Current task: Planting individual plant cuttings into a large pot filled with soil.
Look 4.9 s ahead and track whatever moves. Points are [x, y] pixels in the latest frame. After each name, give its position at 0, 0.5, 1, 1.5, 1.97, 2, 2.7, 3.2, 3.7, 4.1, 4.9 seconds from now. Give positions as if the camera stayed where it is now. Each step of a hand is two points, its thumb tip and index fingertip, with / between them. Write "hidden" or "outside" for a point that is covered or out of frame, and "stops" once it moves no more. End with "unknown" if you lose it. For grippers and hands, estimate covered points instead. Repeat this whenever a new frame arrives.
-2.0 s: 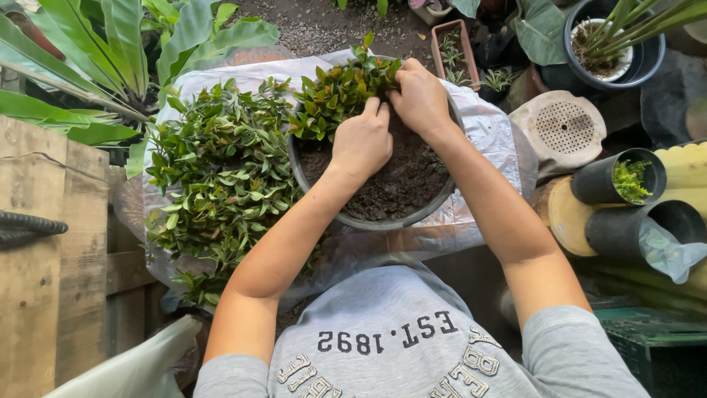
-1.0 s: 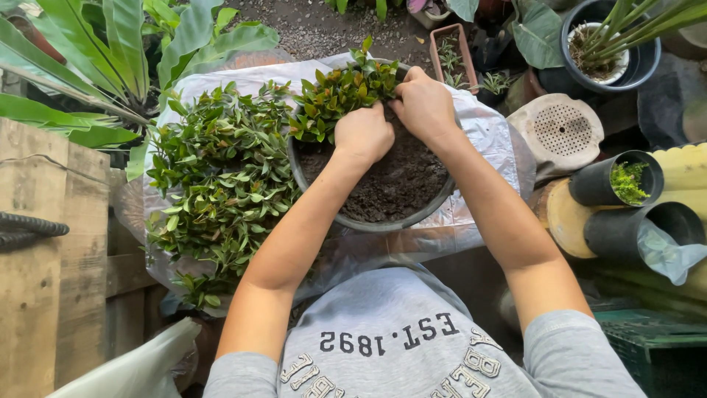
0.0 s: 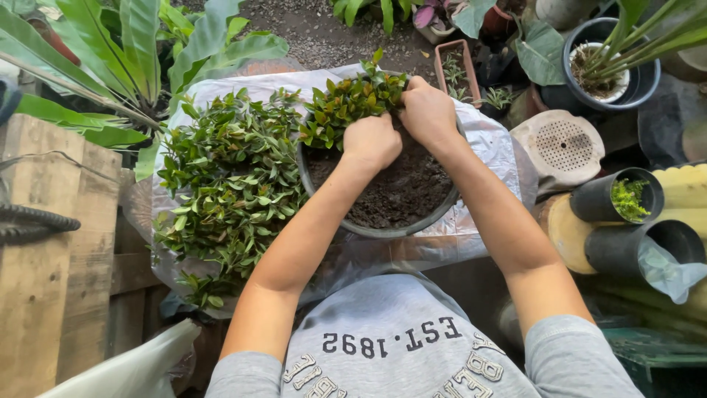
small leafy plant cutting: hidden hidden hidden hidden [258, 167] [258, 167] [381, 135] [379, 139] [371, 133] [371, 132] [378, 135]
left hand: [389, 131]/[385, 128] [404, 153]/[398, 128] [238, 188]/[235, 177] [249, 185]/[250, 169] [255, 176]/[251, 165] [257, 176]/[251, 164] [372, 160]/[365, 146] [391, 153]/[384, 142] [384, 143]/[383, 136] [384, 140]/[381, 137] [390, 138]/[387, 135]
right hand: [404, 111]/[403, 106] [405, 116]/[410, 105] [400, 160]/[392, 160] [362, 175]/[354, 170] [319, 181]/[316, 174] [320, 179]/[318, 171] [389, 157]/[384, 149] [389, 155]/[392, 147] [399, 150]/[398, 145] [399, 152]/[400, 145] [403, 149]/[403, 146]

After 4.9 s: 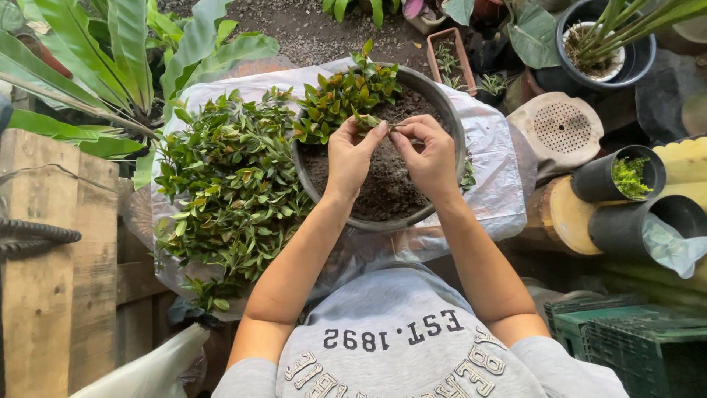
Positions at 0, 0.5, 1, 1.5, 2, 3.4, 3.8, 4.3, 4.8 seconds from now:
small leafy plant cutting: [370, 123] [375, 124] [409, 135] [411, 123] [382, 81] [379, 83] hidden hidden hidden
left hand: [382, 125]/[379, 122] [390, 134]/[381, 136] [405, 153]/[391, 130] [394, 153]/[394, 141] [370, 142]/[361, 107] [373, 142]/[364, 124] [371, 142]/[365, 118] [371, 134]/[366, 129] [374, 137]/[369, 126]
right hand: [396, 135]/[396, 133] [480, 164]/[480, 156] [443, 161]/[438, 152] [406, 138]/[404, 133] [381, 95]/[387, 90] [378, 110]/[378, 101] [388, 116]/[389, 107] [379, 115]/[378, 110] [383, 118]/[378, 116]

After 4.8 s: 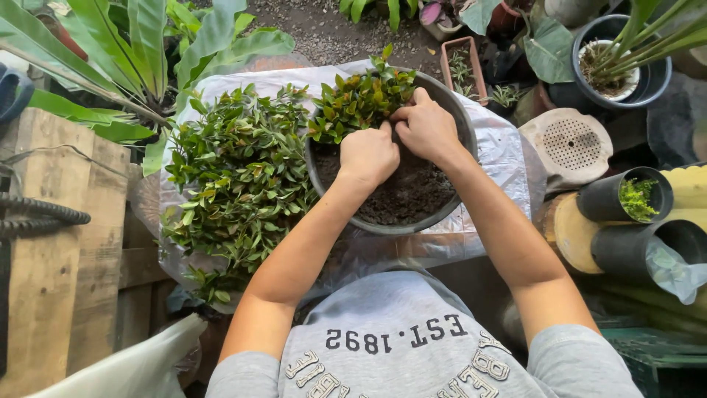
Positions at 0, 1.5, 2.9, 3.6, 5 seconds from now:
short green plant cutting: hidden hidden [368, 147] [372, 154] [398, 150]
left hand: [388, 142]/[383, 131] [286, 156]/[289, 153] [379, 155]/[374, 143] [392, 151]/[386, 142] [407, 160]/[405, 132]
right hand: [398, 124]/[394, 122] [375, 166]/[369, 157] [388, 161]/[391, 153] [413, 157]/[412, 156] [493, 189]/[496, 182]

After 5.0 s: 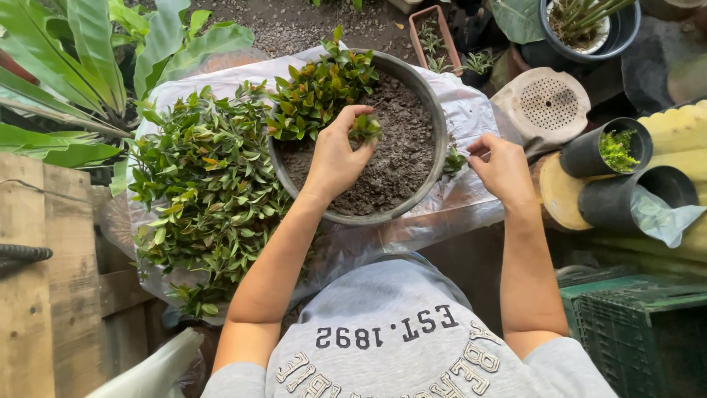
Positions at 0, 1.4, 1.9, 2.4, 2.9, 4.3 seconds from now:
short green plant cutting: [365, 129] [390, 125] [355, 70] [350, 75] [348, 77] hidden
left hand: [375, 139]/[369, 111] [368, 142]/[372, 142] [348, 128]/[343, 98] [351, 131]/[344, 101] [354, 132]/[347, 111] [352, 129]/[349, 101]
right hand: [469, 157]/[471, 149] [388, 138]/[384, 128] [357, 83]/[360, 73] [356, 83]/[354, 73] [359, 88]/[357, 80] [370, 102]/[367, 102]

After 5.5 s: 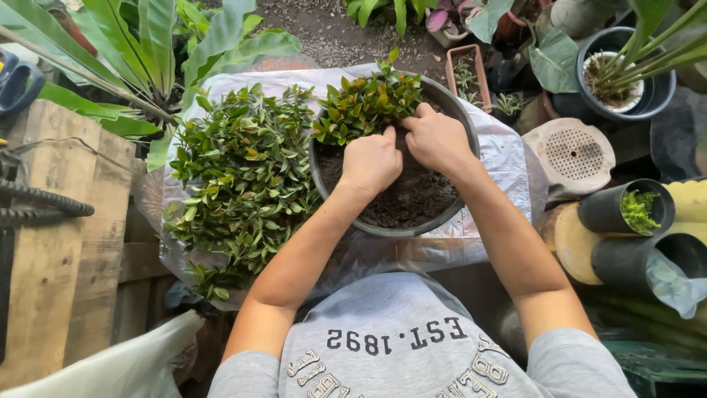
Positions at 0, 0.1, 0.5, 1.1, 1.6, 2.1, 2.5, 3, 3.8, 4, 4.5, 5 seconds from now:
plant cutting with orange-green leaves: hidden hidden hidden hidden hidden [348, 145] [373, 149] [359, 150] [355, 154] [355, 154] [362, 148] [352, 132]
left hand: [394, 149]/[389, 135] [395, 149]/[388, 138] [396, 152]/[390, 140] [306, 166]/[306, 170] [291, 163]/[290, 153] [344, 179]/[336, 179] [368, 194]/[362, 181] [374, 161]/[372, 154] [374, 156]/[367, 152] [376, 156]/[368, 153] [382, 151]/[377, 149] [382, 136]/[376, 133]
right hand: [411, 133]/[405, 128] [411, 133]/[403, 127] [411, 132]/[404, 126] [414, 166]/[416, 157] [399, 174]/[400, 164] [370, 182]/[363, 175] [390, 169]/[388, 165] [386, 182]/[384, 175] [394, 173]/[400, 169] [395, 172]/[401, 168] [408, 171]/[414, 166] [496, 183]/[502, 176]

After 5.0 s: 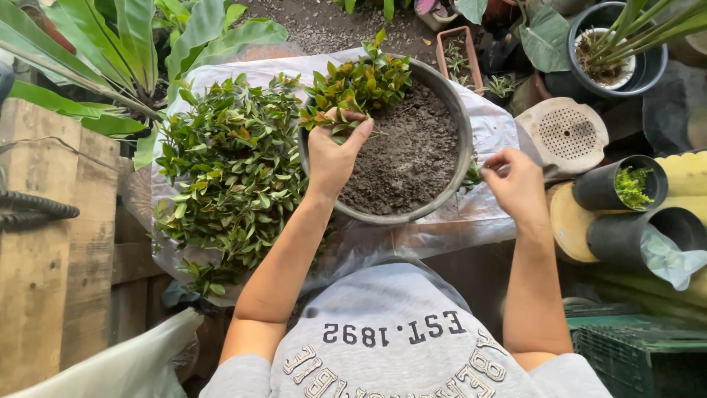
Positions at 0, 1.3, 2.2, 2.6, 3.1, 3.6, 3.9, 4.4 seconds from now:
plant cutting with orange-green leaves: [337, 121] [443, 108] [419, 66] [408, 69] [405, 73] [405, 79] stops
left hand: [367, 123]/[361, 121] [389, 156]/[391, 140] [396, 121]/[394, 91] [394, 122]/[394, 93] [396, 129]/[397, 107] [400, 129]/[394, 115] [402, 125]/[396, 120] [403, 126]/[397, 122]
right hand: [484, 167]/[490, 160] [428, 124]/[429, 116] [414, 73]/[422, 61] [410, 78]/[418, 67] [409, 86]/[415, 73] [426, 103]/[420, 94] [421, 104]/[419, 97] [418, 107]/[417, 99]

